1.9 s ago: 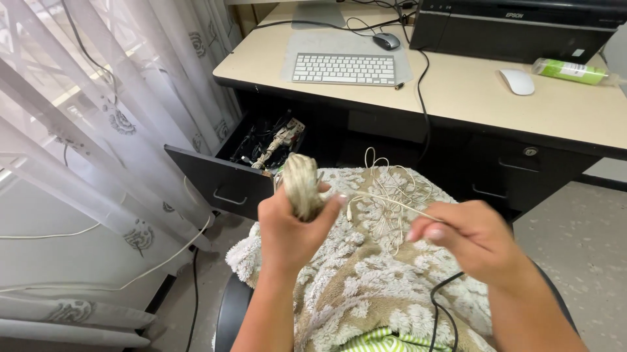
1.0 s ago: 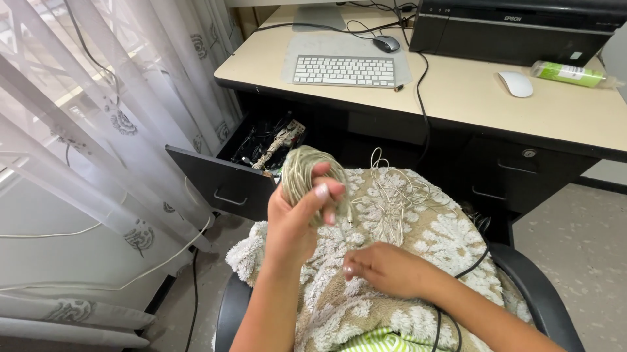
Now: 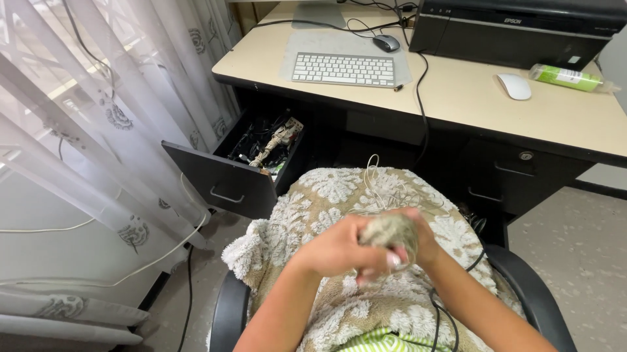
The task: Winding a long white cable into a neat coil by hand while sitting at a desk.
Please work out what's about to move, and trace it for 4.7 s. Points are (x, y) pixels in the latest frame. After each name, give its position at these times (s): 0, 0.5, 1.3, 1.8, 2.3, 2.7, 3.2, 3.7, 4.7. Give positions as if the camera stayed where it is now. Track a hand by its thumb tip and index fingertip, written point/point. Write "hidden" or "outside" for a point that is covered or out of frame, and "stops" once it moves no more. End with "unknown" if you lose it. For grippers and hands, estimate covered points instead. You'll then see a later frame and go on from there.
long white cable: (388, 236) (320, 178) (306, 193) (304, 220) (349, 216) (344, 204) (405, 239) (399, 233) (386, 236)
left hand: (393, 261)/(397, 256) (359, 185)/(349, 180) (314, 200)/(315, 218) (296, 242)/(282, 270) (378, 244)/(360, 245) (369, 206)/(352, 233) (421, 252)/(398, 274) (417, 251)/(398, 270) (392, 244)/(379, 259)
right hand: (404, 237)/(392, 246) (358, 232)/(361, 235) (400, 207)/(401, 179) (374, 210)/(369, 213) (371, 244)/(358, 188) (381, 314)/(395, 318) (438, 268)/(433, 262) (410, 205)/(400, 213) (397, 232)/(418, 230)

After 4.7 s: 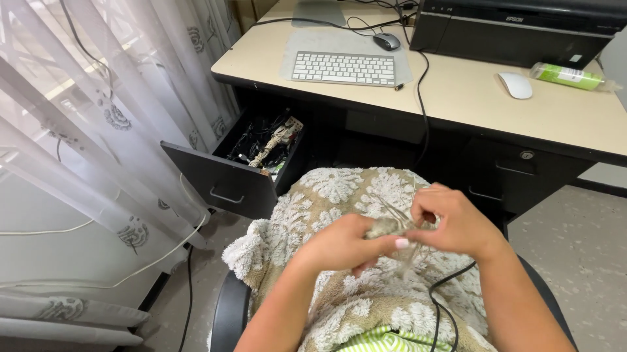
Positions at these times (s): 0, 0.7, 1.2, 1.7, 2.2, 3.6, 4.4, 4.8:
long white cable: (388, 231) (362, 201) (305, 172) (362, 190) (320, 175) (319, 173) (335, 190) (289, 176)
left hand: (395, 239)/(381, 255) (355, 209)/(362, 230) (316, 168)/(316, 172) (377, 216)/(363, 205) (343, 183)/(333, 193) (342, 178)/(337, 175) (351, 204)/(347, 210) (289, 174)/(286, 200)
right hand: (400, 227)/(421, 225) (384, 180)/(395, 176) (378, 210)/(378, 188) (388, 188)/(387, 190) (426, 179)/(434, 172) (372, 210)/(364, 196) (370, 202)/(365, 194) (393, 181)/(404, 161)

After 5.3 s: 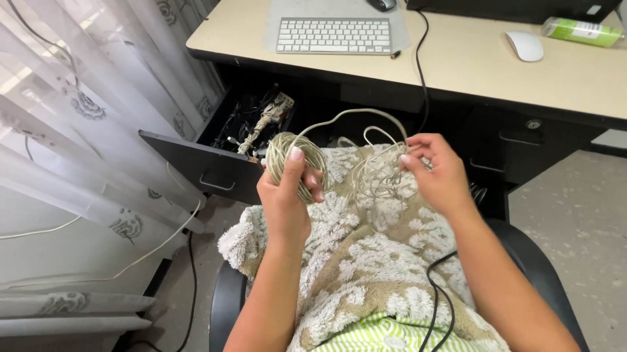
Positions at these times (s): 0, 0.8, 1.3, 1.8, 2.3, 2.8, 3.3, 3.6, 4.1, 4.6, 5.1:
long white cable: (297, 164) (348, 187) (358, 202) (329, 168) (356, 188) (358, 183) (343, 170) (357, 172) (306, 162) (330, 170) (326, 163)
left hand: (300, 154)/(307, 173) (364, 187)/(360, 212) (366, 212)/(360, 225) (366, 176)/(359, 166) (370, 221)/(354, 203) (373, 202)/(361, 199) (361, 195)/(343, 191) (371, 183)/(362, 188) (329, 172)/(314, 184) (343, 184)/(334, 189) (350, 186)/(330, 185)
right hand: (403, 161)/(406, 143) (387, 184)/(375, 179) (375, 183)/(361, 193) (356, 227)/(355, 228) (372, 202)/(374, 209) (382, 194)/(381, 192) (411, 171)/(405, 180) (385, 192)/(397, 152) (441, 165)/(443, 147) (382, 181)/(377, 182) (410, 156)/(414, 160)

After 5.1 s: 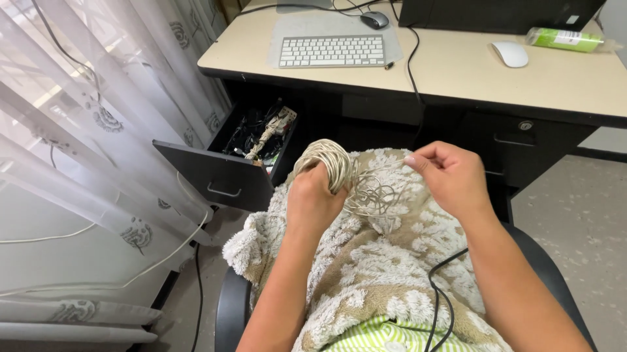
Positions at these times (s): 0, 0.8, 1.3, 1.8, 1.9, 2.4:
long white cable: (327, 164) (337, 174) (313, 164) (291, 160) (267, 157) (326, 172)
left hand: (351, 187)/(332, 187) (353, 187)/(342, 192) (337, 174)/(320, 185) (315, 170)/(303, 177) (294, 162)/(283, 172) (350, 186)/(344, 189)
right hand: (407, 155)/(412, 159) (362, 206)/(358, 200) (415, 163)/(423, 123) (488, 112)/(476, 113) (521, 107)/(513, 102) (356, 181)/(343, 171)

